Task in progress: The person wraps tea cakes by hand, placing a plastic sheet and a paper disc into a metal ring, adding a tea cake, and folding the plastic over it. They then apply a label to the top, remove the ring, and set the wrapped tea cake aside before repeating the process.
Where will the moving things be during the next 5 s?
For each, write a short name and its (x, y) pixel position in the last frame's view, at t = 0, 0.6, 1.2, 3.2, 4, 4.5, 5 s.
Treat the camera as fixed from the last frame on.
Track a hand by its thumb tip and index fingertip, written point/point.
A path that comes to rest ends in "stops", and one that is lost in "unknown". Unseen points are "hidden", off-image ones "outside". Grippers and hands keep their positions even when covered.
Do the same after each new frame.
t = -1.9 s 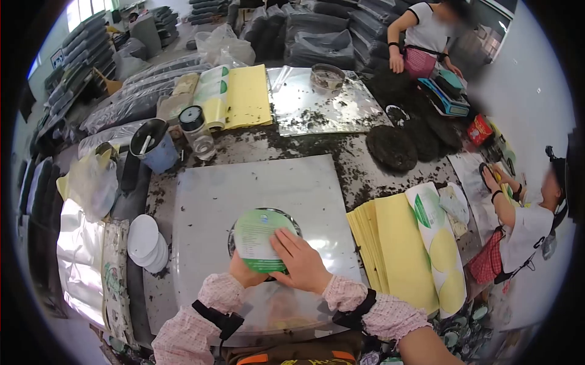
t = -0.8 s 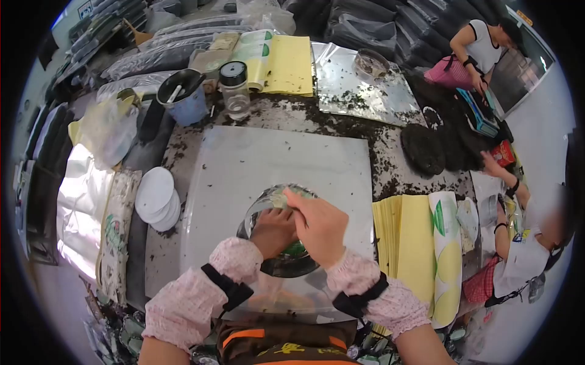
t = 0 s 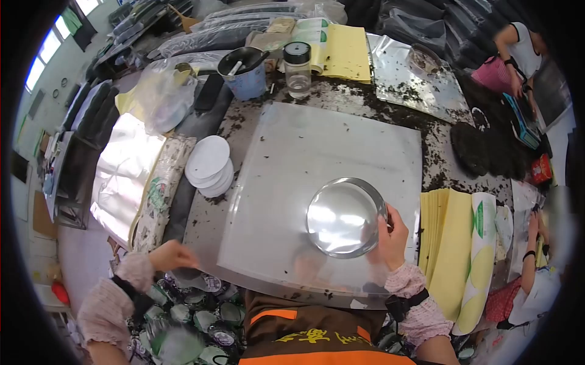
metal ring mold: (346, 217) (323, 231) (295, 278) (331, 202) stops
clear plastic sheet: (324, 196) (326, 199) (324, 202) (361, 175) (336, 192) (333, 192) (327, 203)
left hand: (195, 270)/(195, 268) (241, 260)/(240, 254) (243, 251)/(244, 247) (212, 173)/(204, 161) (280, 209)/(279, 186) (280, 174)/(283, 169) (246, 230)/(240, 216)
right hand: (381, 217)/(385, 202) (329, 271)/(344, 259) (321, 306)/(328, 292) (456, 119)/(459, 119) (389, 242)/(403, 221) (387, 262)/(399, 240) (377, 280)/(384, 262)

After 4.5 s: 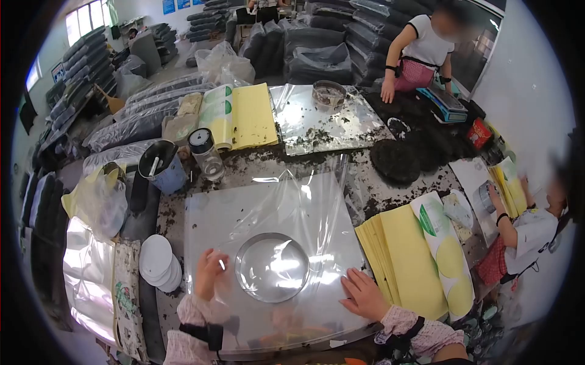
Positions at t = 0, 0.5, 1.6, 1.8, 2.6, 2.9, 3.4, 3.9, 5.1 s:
white paper disc: (155, 257) (155, 257) (160, 251) (159, 251) (269, 268) hidden hidden hidden hidden
dark round tea cake: (396, 160) (396, 160) (378, 163) (362, 174) (302, 238) (271, 265) (272, 267) (273, 268) hidden
dark round tea cake: hidden hidden (374, 171) (357, 183) (362, 181) (362, 181) (362, 181) (362, 181) (276, 260)
left hand: (217, 259)/(219, 253) (208, 313)/(199, 302) (165, 268)/(163, 267) (163, 272)/(162, 268) (258, 297)/(254, 283) (271, 297)/(246, 249) (267, 293)/(265, 246) (274, 290)/(289, 257) (244, 259)/(238, 235)
right hand: (342, 301)/(345, 280) (341, 319)/(341, 302) (395, 175)/(402, 173) (384, 182)/(391, 177) (338, 237)/(339, 222) (296, 272)/(304, 232) (280, 262)/(277, 243) (245, 202)/(254, 196) (282, 295)/(274, 257)

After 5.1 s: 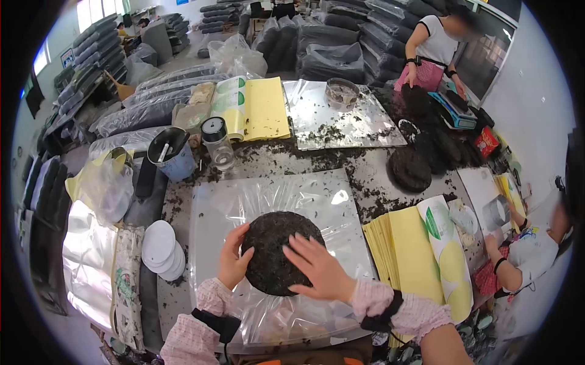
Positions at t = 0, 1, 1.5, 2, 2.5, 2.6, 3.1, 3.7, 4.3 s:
clear plastic sheet: (282, 255) (282, 255) (282, 255) (281, 259) (291, 249) (290, 248) (279, 249) (285, 258) (284, 263)
left hand: (251, 251)/(247, 226) (272, 257)/(286, 238) (214, 236)/(209, 231) (248, 303)/(235, 278) (286, 274)/(280, 253) (288, 271)/(297, 249) (266, 271)/(246, 245) (278, 265)/(274, 241) (300, 282)/(296, 250)
right hand: (288, 288)/(284, 249) (270, 285)/(270, 256) (271, 285)/(262, 249) (279, 288)/(283, 251) (374, 258)/(375, 244) (357, 263)/(368, 234) (287, 263)/(280, 246) (281, 274)/(276, 264) (338, 260)/(339, 257)

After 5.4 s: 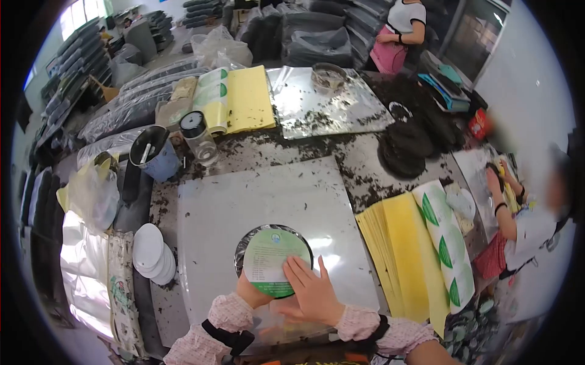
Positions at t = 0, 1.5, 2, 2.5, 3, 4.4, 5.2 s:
metal ring mold: (273, 260) (289, 285) (279, 279) (268, 292) (239, 356) (264, 249) (264, 249)
clear plastic sheet: (273, 260) (272, 262) outside hidden hidden hidden hidden
dark round tea cake: (273, 260) (272, 263) outside hidden hidden hidden hidden
round green label: (277, 263) (273, 266) outside hidden hidden hidden hidden
clear plastic sheet: hidden hidden (257, 267) (262, 263) (261, 270) (271, 247) (271, 247)
white paper disc: (148, 246) (148, 246) (148, 246) (148, 246) (148, 246) (151, 240) (265, 248)
dark round tea cake: (406, 143) (406, 143) (406, 143) (406, 143) (406, 143) (410, 133) (318, 187)
dark round tea cake: hidden hidden hidden hidden hidden (406, 143) (349, 160)
left hand: (289, 283)/(291, 258) (238, 273)/(234, 259) (184, 353)/(184, 347) (203, 325)/(196, 320) (201, 318)/(203, 313) (158, 259)/(155, 256) (261, 278)/(263, 264)
right hand: (280, 298)/(286, 261) (320, 267)/(316, 254) (308, 276)/(308, 261) (291, 324)/(299, 314) (285, 359)/(279, 348) (423, 143)/(434, 141) (352, 193)/(355, 181)

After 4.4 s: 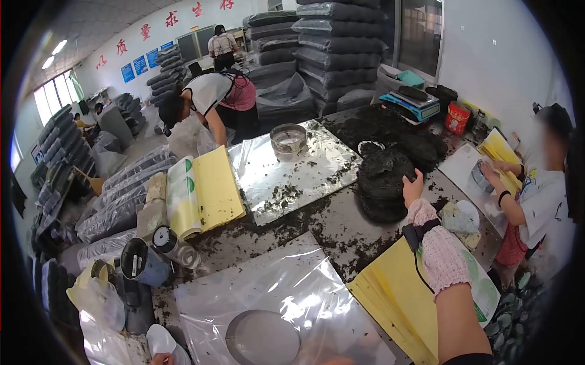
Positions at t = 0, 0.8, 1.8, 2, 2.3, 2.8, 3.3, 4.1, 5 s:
clear plastic sheet: (274, 315) (274, 315) (274, 315) (274, 315) (269, 331) (266, 331) (224, 363) stops
white paper disc: (162, 341) (256, 347) hidden hidden hidden hidden hidden hidden hidden
dark round tea cake: (386, 172) (297, 274) (263, 337) (262, 341) (262, 340) (262, 339) (259, 339) hidden hidden
dark round tea cake: (384, 185) (326, 231) (326, 231) (326, 231) (326, 231) (326, 231) (257, 291) (255, 339) (261, 339)
left hand: (171, 357)/(169, 355) outside/(259, 358) (268, 360)/(250, 320) (276, 356)/(259, 323) (276, 355)/(264, 323) (278, 356)/(263, 325) (231, 331)/(222, 316) (230, 333)/(223, 319) (249, 333)/(247, 317)
right hand: (402, 177)/(412, 170) (331, 274)/(333, 258) (282, 342)/(263, 315) (260, 330)/(254, 308) (215, 276)/(226, 271) (205, 259)/(208, 254) (290, 327)/(270, 317) (254, 361)/(238, 332) (257, 360)/(244, 333)

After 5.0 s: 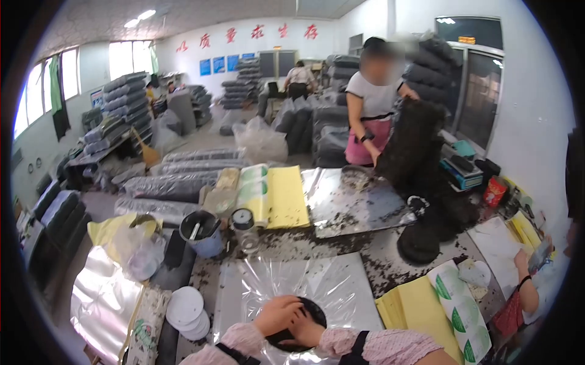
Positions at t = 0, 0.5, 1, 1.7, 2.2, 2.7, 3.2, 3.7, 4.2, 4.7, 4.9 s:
clear plastic sheet: (292, 310) (292, 310) (302, 301) (302, 322) (304, 325) (308, 314) (304, 307) (296, 317) (296, 325) stops
left hand: (289, 313)/(296, 298) (247, 286)/(234, 274) (231, 271)/(241, 275) (244, 344)/(242, 333) (289, 353)/(281, 334) (296, 342)/(290, 332) (301, 327)/(295, 309) (298, 326)/(295, 320) (308, 336)/(303, 311) (308, 336)/(308, 317) (306, 339)/(303, 321)
right hand: (280, 342)/(280, 316) (280, 345)/(281, 313) (278, 348)/(279, 315) (280, 345)/(279, 315) (299, 339)/(295, 312) (353, 329)/(365, 307) (306, 326)/(299, 317) (308, 317)/(303, 319) (307, 332)/(307, 329) (291, 318)/(290, 314) (276, 308)/(277, 301)

